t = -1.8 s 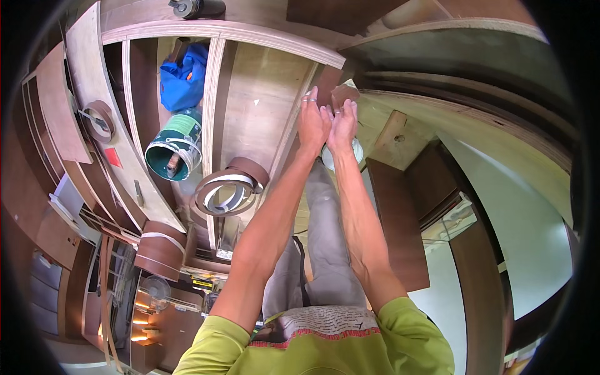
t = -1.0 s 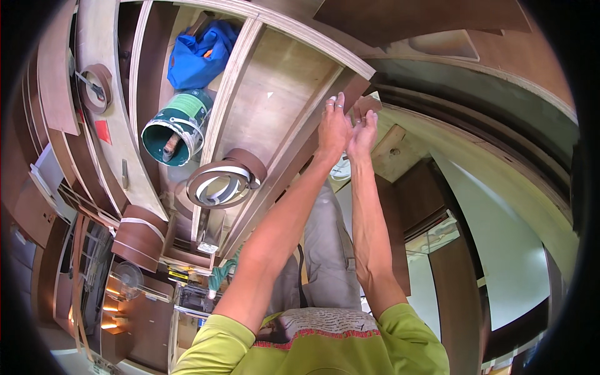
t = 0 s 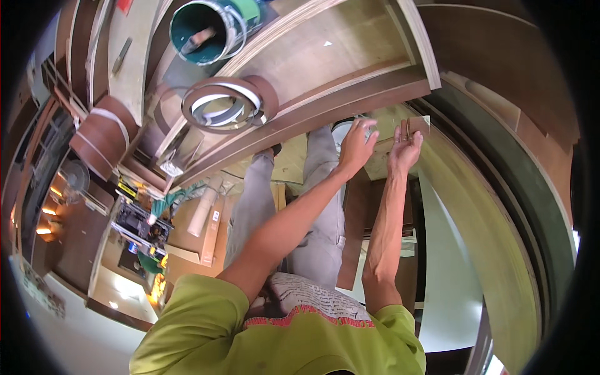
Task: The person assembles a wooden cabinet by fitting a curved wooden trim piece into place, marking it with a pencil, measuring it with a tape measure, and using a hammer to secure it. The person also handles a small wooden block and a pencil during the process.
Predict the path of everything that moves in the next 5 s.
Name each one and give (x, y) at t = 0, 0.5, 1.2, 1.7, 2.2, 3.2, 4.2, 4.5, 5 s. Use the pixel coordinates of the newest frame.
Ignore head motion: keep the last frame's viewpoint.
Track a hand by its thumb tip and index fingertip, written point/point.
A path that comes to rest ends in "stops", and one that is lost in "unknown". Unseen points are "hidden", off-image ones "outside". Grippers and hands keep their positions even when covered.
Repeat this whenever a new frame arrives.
small wooden block: (417, 126) (393, 111) (356, 96) (269, 129) (180, 155) (170, 169) stops
left hand: (378, 134)/(373, 123) (286, 125)/(291, 132) (288, 118)/(300, 126) (272, 154)/(282, 151) (246, 175)/(257, 169) (219, 164)/(222, 165) (207, 173)/(209, 173) (208, 171)/(211, 172) (217, 174)/(219, 174)
right hand: (417, 132)/(416, 125) (394, 118)/(392, 110) (362, 104)/(359, 98) (271, 135)/(276, 128) (182, 157)/(185, 151) (211, 176)/(200, 171) (218, 160)/(218, 156) (216, 158)/(217, 154) (234, 170)/(234, 166)

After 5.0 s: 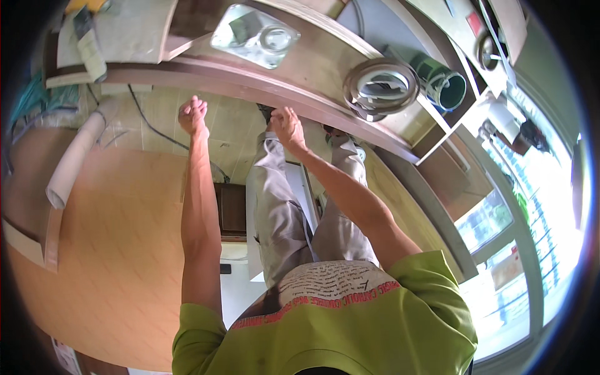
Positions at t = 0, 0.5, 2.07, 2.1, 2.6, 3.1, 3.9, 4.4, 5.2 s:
left hand: (195, 97)/(193, 99) (288, 116)/(297, 99) (305, 123)/(320, 111) (305, 123)/(320, 111) (307, 123)/(321, 113) (310, 123)/(323, 113) (306, 125)/(318, 112) stops
right hand: (276, 119)/(276, 115) (355, 129)/(343, 133) (405, 154)/(397, 160) (405, 154)/(397, 160) (404, 155)/(399, 158) (404, 159)/(398, 160) (405, 155)/(400, 157) stops

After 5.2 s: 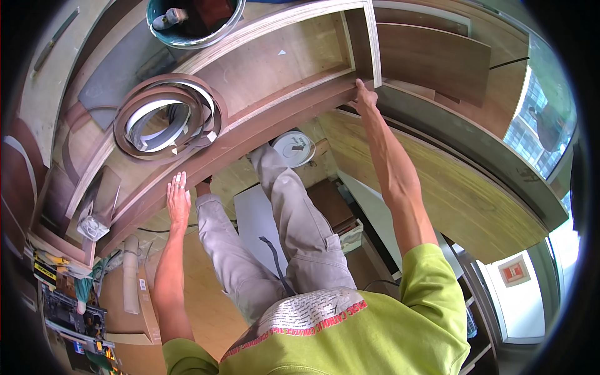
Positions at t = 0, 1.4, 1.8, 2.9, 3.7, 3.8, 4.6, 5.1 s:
brown laminate trim strip: hidden hidden hidden hidden (55, 232) (56, 239) (134, 289) (127, 308)
left hand: (186, 192)/(183, 172) (195, 230)/(175, 228) (182, 257)/(177, 256) (140, 287)/(142, 285) (140, 284)/(141, 283) (139, 283)/(140, 282) (128, 296)/(128, 288) (117, 302)/(114, 294)
right hand: (356, 77)/(361, 88) (177, 168)/(173, 147) (105, 258)/(96, 249) (68, 244)/(59, 239) (65, 246)/(62, 236) (66, 262)/(64, 251) (156, 297)/(157, 290) (153, 323)/(144, 311)

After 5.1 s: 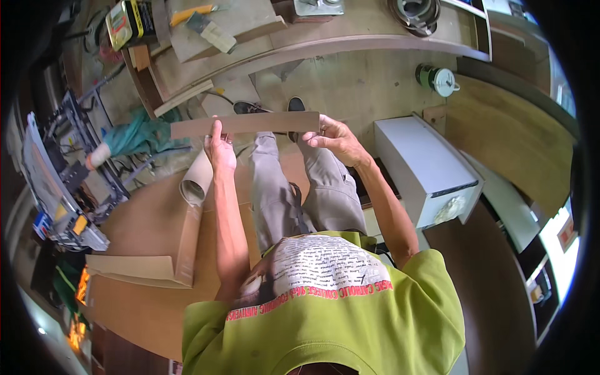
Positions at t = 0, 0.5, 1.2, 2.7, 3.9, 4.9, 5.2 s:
brown laminate trim strip: (246, 123) (249, 127) (207, 130) (181, 100) stops
left hand: (216, 122)/(215, 116) (216, 125)/(210, 116) (169, 159)/(163, 162) (205, 92)/(204, 80) (209, 93)/(208, 81) stops
right hand: (312, 143)/(303, 121) (322, 140)/(312, 130) (255, 118)/(254, 120) (227, 79)/(234, 81) (225, 77)/(237, 80) (220, 83)/(235, 82) (223, 83)/(238, 81)

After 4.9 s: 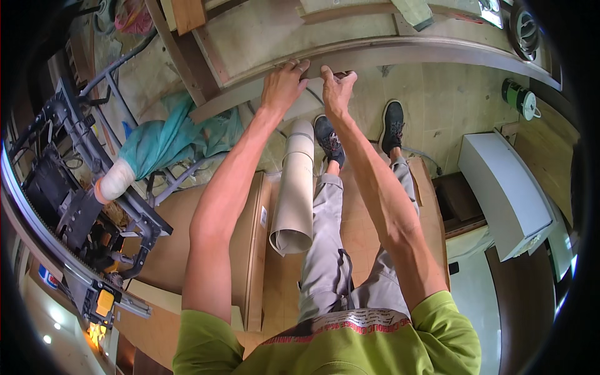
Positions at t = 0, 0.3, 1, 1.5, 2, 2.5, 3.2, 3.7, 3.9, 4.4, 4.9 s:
left hand: (306, 81)/(307, 61) (307, 82)/(305, 62) (200, 119)/(190, 114) (263, 102)/(258, 91) (257, 93)/(243, 108) (310, 70)/(291, 82) (315, 72)/(299, 75) (316, 69)/(301, 72) (314, 67)/(305, 73) (312, 73)/(307, 80) (308, 76)/(302, 85)
right hand: (323, 68)/(342, 69) (325, 68)/(343, 69) (327, 70)/(344, 68) (326, 66)/(345, 68) (317, 68)/(336, 67) (324, 68)/(342, 70) (345, 61)/(345, 51) (341, 62)/(339, 54) (341, 62)/(338, 53) (338, 69)/(331, 59) (337, 68)/(331, 60)

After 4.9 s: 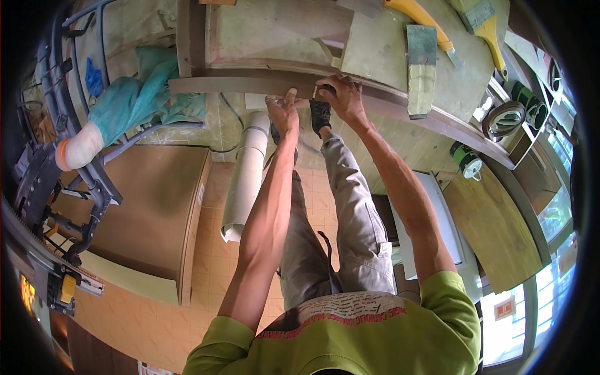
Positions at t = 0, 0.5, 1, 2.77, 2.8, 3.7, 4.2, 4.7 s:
yellow pencil: hidden hidden hidden hidden hidden hidden (294, 63) (222, 82)
left hand: (294, 89)/(284, 93) (295, 89)/(286, 91) (296, 88)/(284, 94) (307, 91)/(290, 95) (308, 91)/(291, 95) (320, 92)/(292, 94) (321, 93)/(299, 98) (321, 97)/(299, 96)
right hand: (323, 94)/(321, 83) (322, 92)/(320, 82) (322, 92)/(320, 81) (325, 96)/(322, 90) (325, 96)/(322, 90) (452, 295)/(458, 285) (256, 68)/(259, 66) (205, 85)/(206, 81)

